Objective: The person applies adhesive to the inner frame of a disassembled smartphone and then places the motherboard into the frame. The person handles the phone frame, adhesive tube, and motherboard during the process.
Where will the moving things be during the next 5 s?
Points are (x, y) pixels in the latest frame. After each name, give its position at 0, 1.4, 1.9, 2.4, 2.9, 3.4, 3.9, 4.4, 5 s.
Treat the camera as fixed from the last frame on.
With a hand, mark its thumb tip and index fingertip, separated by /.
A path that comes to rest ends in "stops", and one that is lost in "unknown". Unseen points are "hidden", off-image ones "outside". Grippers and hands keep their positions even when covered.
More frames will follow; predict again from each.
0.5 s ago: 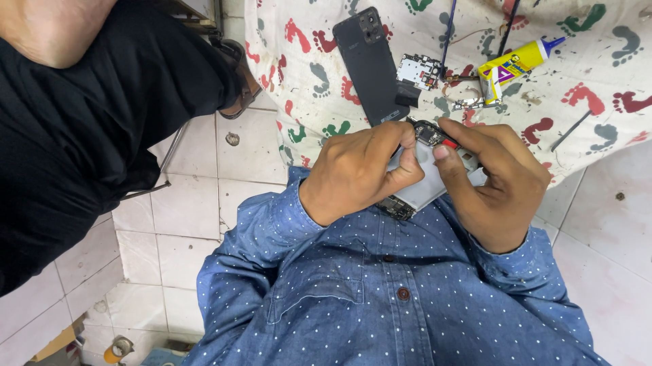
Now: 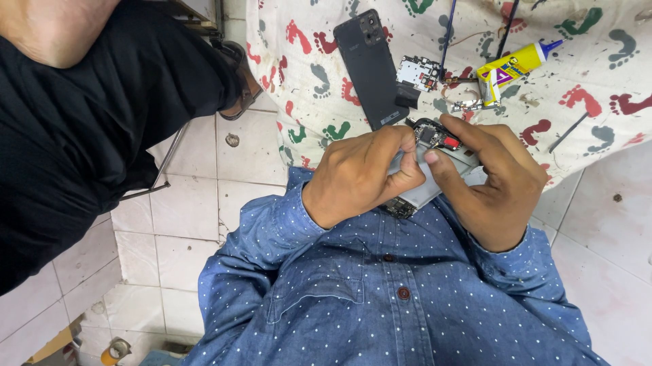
left hand: (416, 151)/(403, 142) (411, 149)/(402, 124) (407, 143)/(405, 120) (405, 142)/(410, 112) (406, 144)/(409, 113) (407, 138)/(414, 113) (412, 145)/(415, 125) (413, 157)/(423, 129) (414, 163)/(421, 133)
right hand: (431, 151)/(451, 124) (431, 142)/(451, 123) (430, 142)/(449, 123) (436, 135)/(452, 119) (432, 137)/(452, 120) (430, 139)/(452, 122) (427, 148)/(452, 138) (434, 152)/(456, 145) (431, 160)/(460, 152)

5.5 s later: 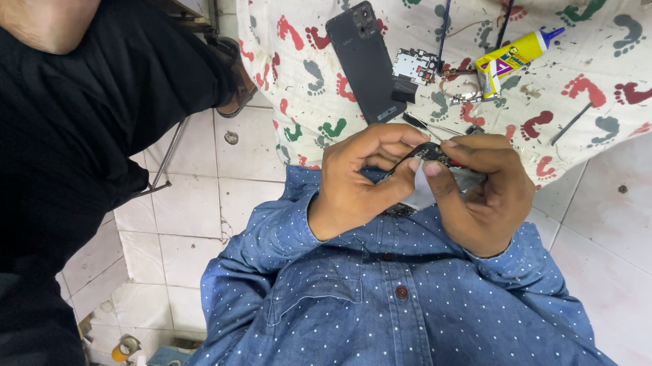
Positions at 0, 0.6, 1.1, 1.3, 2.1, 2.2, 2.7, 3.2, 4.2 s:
left hand: (414, 163)/(419, 136) (400, 165)/(415, 135) (408, 163)/(402, 141) (407, 158)/(406, 138) (401, 147)/(401, 129) (404, 147)/(403, 126) (416, 150)/(410, 120) (407, 152)/(418, 123) (410, 157)/(412, 128)
right hand: (432, 166)/(459, 159) (429, 166)/(457, 157) (434, 155)/(458, 147) (435, 152)/(458, 143) (433, 151)/(459, 141) (433, 151)/(458, 141) (429, 153)/(458, 145) (431, 156)/(458, 147) (426, 163)/(450, 152)

